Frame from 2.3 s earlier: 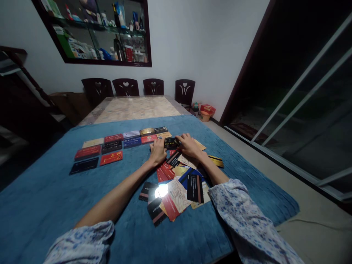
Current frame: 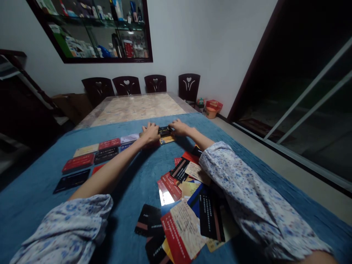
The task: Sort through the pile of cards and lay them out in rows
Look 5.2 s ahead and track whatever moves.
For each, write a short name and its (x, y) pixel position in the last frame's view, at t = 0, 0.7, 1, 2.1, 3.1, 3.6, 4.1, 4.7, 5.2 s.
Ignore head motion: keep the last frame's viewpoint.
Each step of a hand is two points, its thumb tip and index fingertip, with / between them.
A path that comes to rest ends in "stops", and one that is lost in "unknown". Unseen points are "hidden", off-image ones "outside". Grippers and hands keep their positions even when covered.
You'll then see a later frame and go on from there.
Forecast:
tan patterned card: (212, 153) (212, 153) (212, 153) (212, 153) (212, 153) (208, 150) (199, 152) (200, 153) (201, 149)
left hand: (158, 135)/(160, 132) (158, 137)/(160, 135) (158, 136)/(159, 135) (167, 134)/(169, 134) (190, 150)/(197, 147) (189, 153)/(198, 147) (190, 152)/(194, 151) (187, 153)/(191, 155) (184, 148)/(191, 149)
right hand: (172, 134)/(169, 128) (172, 133)/(167, 131) (172, 133)/(167, 131) (184, 131)/(179, 132) (206, 151)/(209, 150) (205, 153)/(206, 154) (201, 154)/(195, 152) (201, 156)/(198, 152) (205, 149)/(199, 148)

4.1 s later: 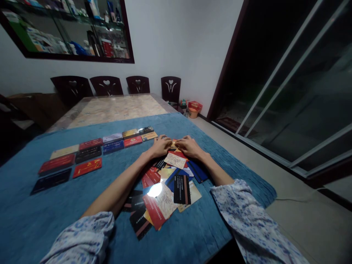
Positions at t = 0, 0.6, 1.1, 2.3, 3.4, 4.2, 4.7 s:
tan patterned card: (174, 144) (174, 145) (175, 142) (174, 142) (173, 141) (167, 139) (155, 135)
left hand: (170, 147)/(173, 146) (167, 148)/(171, 150) (164, 143)/(170, 144) (165, 145)/(172, 138) (166, 146)/(170, 139) (161, 145)/(163, 139) (150, 141)/(151, 138)
right hand: (178, 147)/(174, 147) (178, 149)/(176, 146) (181, 143)/(177, 143) (183, 144)/(176, 137) (180, 146)/(176, 136) (175, 144)/(171, 136) (165, 139)/(161, 136)

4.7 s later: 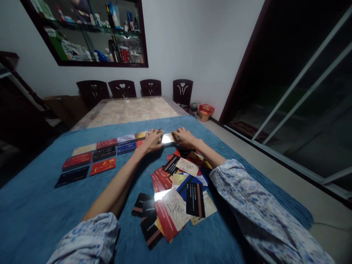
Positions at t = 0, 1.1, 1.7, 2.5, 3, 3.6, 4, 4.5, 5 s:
tan patterned card: (168, 138) (161, 136) (159, 136) (160, 137) (164, 141) stops
left hand: (161, 143)/(163, 140) (157, 143)/(156, 141) (156, 144)/(157, 142) (156, 144)/(157, 141) (157, 143)/(158, 142) (165, 143)/(167, 142) (178, 150)/(180, 149) (200, 162)/(200, 161) (205, 167)/(204, 165)
right hand: (176, 141)/(173, 138) (167, 141)/(164, 138) (169, 143)/(165, 140) (168, 141)/(165, 140) (173, 140)/(168, 135) (191, 143)/(187, 142) (204, 150)/(201, 150) (215, 162)/(212, 157) (216, 168)/(211, 162)

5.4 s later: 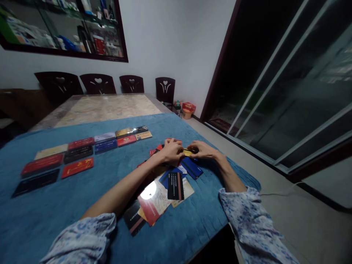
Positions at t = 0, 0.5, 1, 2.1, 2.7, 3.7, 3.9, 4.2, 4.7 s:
gold card with black stripe: (188, 153) (187, 150) (186, 144) (184, 141) (181, 144) (177, 143) (177, 143) (176, 142) (174, 144)
left hand: (184, 155)/(182, 155) (180, 151)/(181, 153) (174, 145)/(180, 144) (175, 143)/(179, 144) (175, 143)/(178, 143) (169, 145)/(173, 140) (168, 146)/(172, 139) (168, 147)/(172, 139) (166, 150)/(169, 143)
right hand: (190, 156)/(187, 153) (187, 150)/(186, 152) (192, 149)/(188, 150) (188, 139)/(186, 139) (183, 142)/(180, 142) (185, 148)/(179, 139) (183, 148)/(179, 138) (182, 148)/(180, 138) (179, 149)/(177, 140)

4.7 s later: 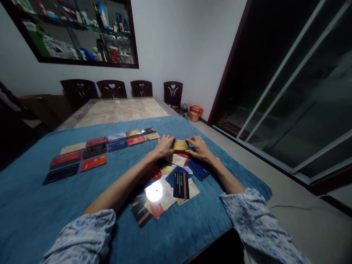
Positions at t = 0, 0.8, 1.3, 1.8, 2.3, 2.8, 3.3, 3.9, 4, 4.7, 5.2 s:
gold card with black stripe: (181, 145) (165, 146) (151, 141) (141, 140) (135, 135) stops
left hand: (173, 151)/(175, 143) (160, 152)/(162, 145) (147, 149)/(149, 142) (137, 147)/(138, 141) (132, 142)/(132, 137) (129, 139)/(131, 135) (129, 140)/(130, 139) (129, 140)/(132, 139) (129, 140)/(132, 138) (131, 137)/(133, 134) (138, 138)/(142, 136)
right hand: (185, 150)/(184, 141) (173, 150)/(171, 143) (159, 147)/(159, 142) (149, 143)/(149, 140) (144, 138)/(143, 135) (142, 136)/(141, 133) (142, 137)/(140, 135) (142, 136)/(139, 135) (142, 136)/(139, 135) (143, 136)/(139, 132) (152, 135)/(149, 136)

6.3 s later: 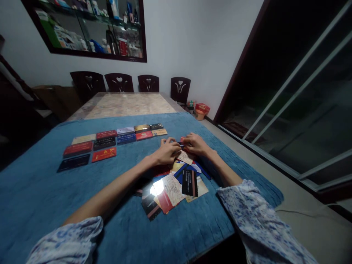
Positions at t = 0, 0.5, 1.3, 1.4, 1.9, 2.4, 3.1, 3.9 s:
cream printed card: (185, 157) (182, 155) (178, 153) (177, 152) (176, 146) (176, 146) (174, 143) (175, 140)
left hand: (180, 154)/(181, 155) (176, 155)/(179, 154) (173, 155)/(176, 153) (174, 154)/(176, 153) (171, 145)/(172, 147) (169, 145)/(171, 146) (166, 146)/(169, 144) (167, 144)/(169, 138)
right hand: (185, 145)/(182, 147) (184, 150)/(184, 152) (180, 156)/(179, 153) (180, 155)/(179, 153) (182, 149)/(178, 150) (185, 148)/(179, 148) (180, 146)/(177, 147) (183, 143)/(179, 142)

